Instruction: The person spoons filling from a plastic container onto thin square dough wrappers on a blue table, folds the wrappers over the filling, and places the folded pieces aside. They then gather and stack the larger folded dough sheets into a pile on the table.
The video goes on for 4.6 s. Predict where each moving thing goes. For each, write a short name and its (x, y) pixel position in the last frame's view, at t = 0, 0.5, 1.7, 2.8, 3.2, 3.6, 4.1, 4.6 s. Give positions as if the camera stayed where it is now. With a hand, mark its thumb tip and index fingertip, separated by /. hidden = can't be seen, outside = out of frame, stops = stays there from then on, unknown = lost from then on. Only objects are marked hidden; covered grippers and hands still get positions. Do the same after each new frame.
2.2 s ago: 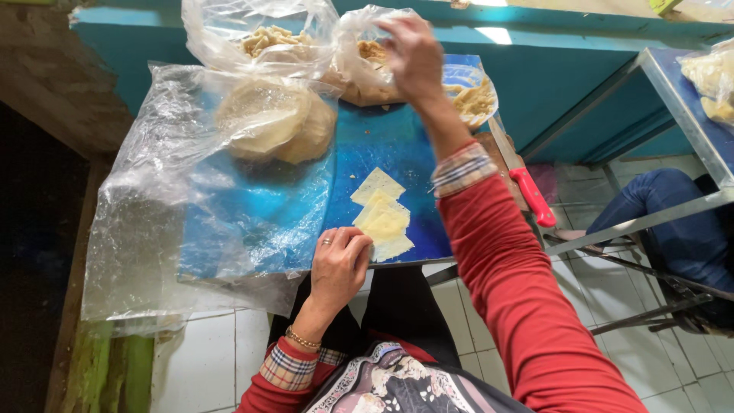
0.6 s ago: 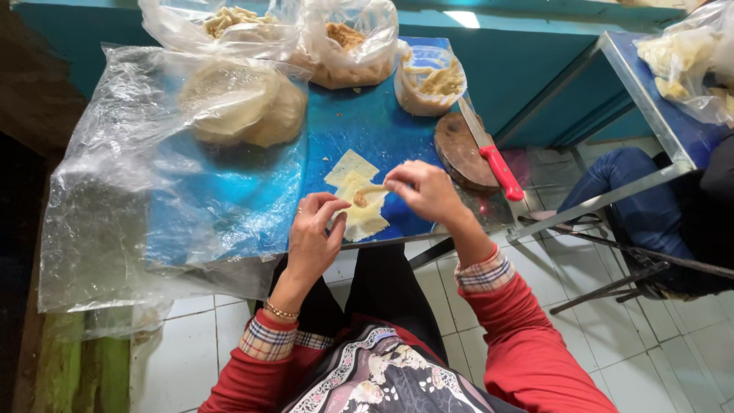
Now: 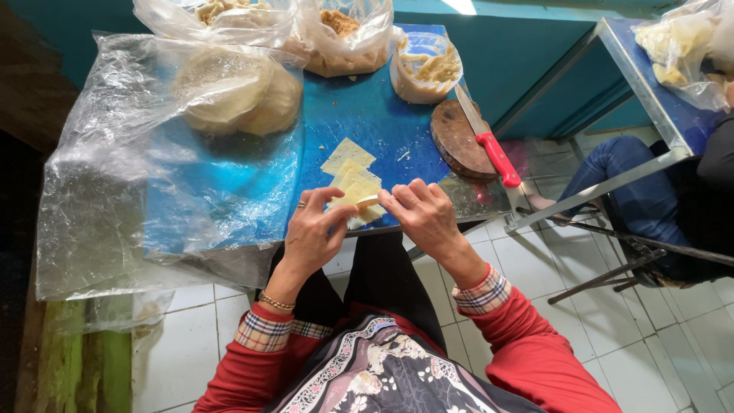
small cream plastic spoon: (372, 201) (363, 20) (352, 31) stops
thin square dough wrapper: (365, 212) (365, 212) (356, 213) (355, 205) (350, 203) (355, 219) (359, 218) (364, 217)
left hand: (343, 218)/(353, 209) (335, 219)/(336, 209) (345, 214)/(342, 210) (350, 206)/(343, 199) (341, 198)/(343, 194) (350, 224)/(349, 219) (357, 225)/(352, 227) (361, 225)/(358, 224)
right hand: (394, 198)/(380, 190) (375, 15)/(372, 10) (367, 218)/(368, 209) (363, 210)/(362, 206) (358, 213)/(362, 208) (359, 223)/(364, 218) (365, 226)/(369, 221) (370, 226)/(374, 220)

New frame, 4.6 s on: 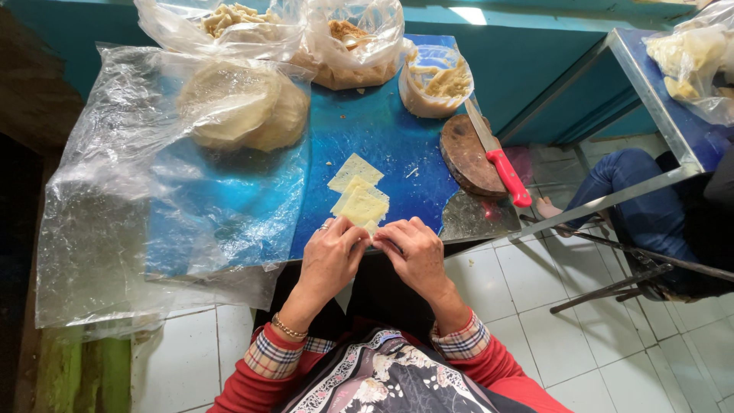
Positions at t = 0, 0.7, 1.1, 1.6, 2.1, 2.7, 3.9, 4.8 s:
small cream plastic spoon: (360, 42) (360, 42) (360, 42) (360, 42) (360, 46) (360, 49) (382, 119) (380, 199)
thin square dough wrapper: (370, 235) (370, 236) (368, 230) (359, 175) hidden hidden hidden hidden
left hand: (367, 241)/(364, 240) (368, 246)/(361, 243) (367, 239)/(365, 227) (349, 222)/(349, 218) (352, 224)/(352, 219) (352, 231)/(352, 231) (345, 217)/(347, 215) (353, 224)/(360, 213)
right hand: (376, 242)/(380, 236) (376, 242)/(379, 236) (375, 244)/(378, 227) (368, 186)/(364, 175) (343, 60)/(334, 39) (354, 34)/(371, 25) (404, 117)/(402, 118) (395, 191)/(395, 189)

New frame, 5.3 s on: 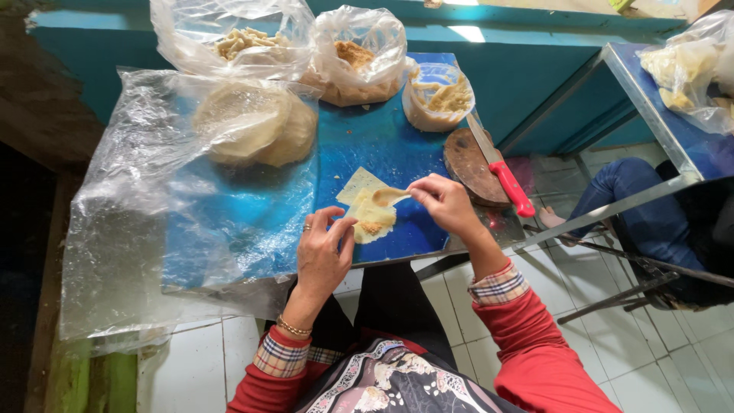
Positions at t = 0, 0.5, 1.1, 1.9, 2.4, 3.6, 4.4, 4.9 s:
small cream plastic spoon: (396, 195) (290, 17) (367, 56) (366, 62) stops
left hand: (351, 230)/(354, 222) (352, 234)/(351, 227) (350, 231)/(347, 227) (349, 236)/(343, 234) (359, 232)/(358, 225) (352, 216)/(354, 214) (362, 231)/(360, 226) (356, 213)/(357, 214)
right hand: (412, 191)/(410, 190) (316, 20)/(307, 27) (366, 67)/(369, 48) (386, 222)/(390, 217) (385, 223)/(391, 211) (376, 235)/(369, 223) (367, 245)/(369, 222) (379, 229)/(368, 219)

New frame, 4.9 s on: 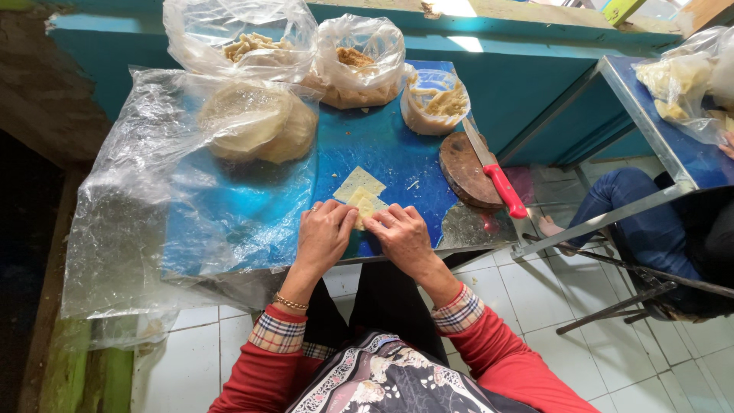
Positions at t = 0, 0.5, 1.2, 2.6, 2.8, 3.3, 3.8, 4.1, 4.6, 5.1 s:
thin square dough wrapper: (361, 216) (370, 232) (370, 231) (373, 238) (372, 238) (376, 233) (375, 232) (329, 112) hidden hidden
left hand: (354, 212)/(355, 214) (367, 247)/(365, 244) (369, 249)/(364, 244) (366, 247)/(364, 246) (370, 253)/(368, 239) (367, 241)/(368, 240) (369, 234)/(363, 234) (348, 219)/(348, 220) (368, 240)/(360, 228) (363, 233)/(356, 228)
right hand: (376, 228)/(365, 218) (373, 242)/(375, 238) (374, 239)/(374, 233) (375, 255)/(381, 247) (377, 243)/(380, 239) (384, 239)/(381, 229) (374, 243)/(378, 230) (346, 126)/(338, 107) (424, 113)/(428, 100) (437, 130)/(439, 125)

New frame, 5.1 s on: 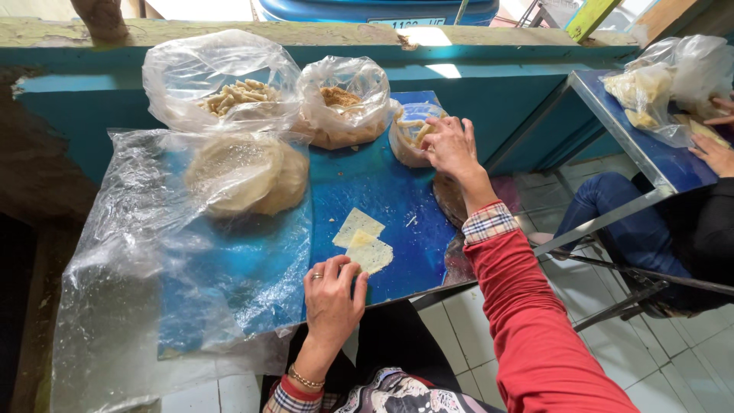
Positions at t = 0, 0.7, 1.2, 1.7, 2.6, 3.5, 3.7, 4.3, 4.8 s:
left hand: (365, 274)/(357, 269) (347, 258)/(351, 238) (346, 257)/(350, 242) (351, 263)/(354, 247) (352, 261)/(354, 247) (352, 255)/(353, 243) (351, 256)/(353, 243) (355, 263)/(355, 249) (356, 268)/(356, 253)
right hand: (425, 156)/(425, 151) (379, 237)/(354, 232) (381, 212)/(351, 204) (359, 94)/(354, 88) (441, 154)/(432, 150) (398, 177)/(374, 172) (432, 161)/(424, 135) (353, 113)/(362, 105) (372, 96)/(368, 101)

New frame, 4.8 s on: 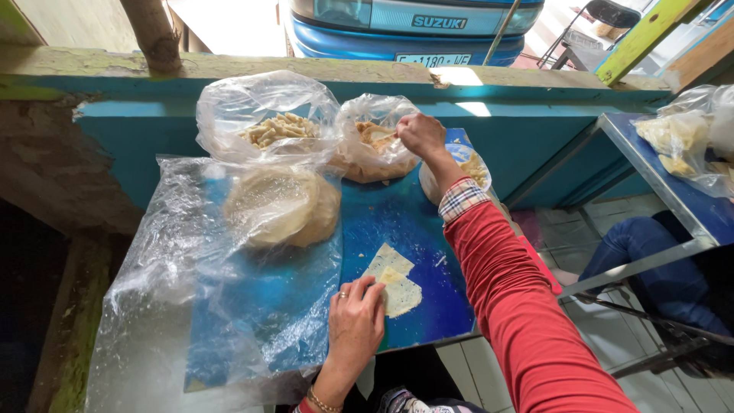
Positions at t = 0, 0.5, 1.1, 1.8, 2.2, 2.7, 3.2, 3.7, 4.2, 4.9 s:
small cream plastic spoon: (385, 137) (398, 161) (388, 136) (402, 268) (409, 279) (412, 277) (415, 160) (386, 137) (388, 145) (388, 145)
left hand: (380, 302)/(381, 286) (370, 290)/(373, 281) (380, 300)/(381, 290) (369, 289)/(373, 279) (380, 300)/(390, 282) (381, 304)/(389, 285) (371, 304)/(369, 289) (374, 302)/(368, 290) (369, 293)/(365, 292) (385, 303)/(382, 298)
right hand: (402, 129)/(397, 133) (420, 160)/(414, 166) (396, 127)/(394, 130) (424, 260)/(420, 256) (421, 268)/(418, 265) (426, 269)/(422, 264) (435, 158)/(427, 160) (388, 146)/(389, 130) (406, 285)/(410, 280) (395, 302)/(391, 290)

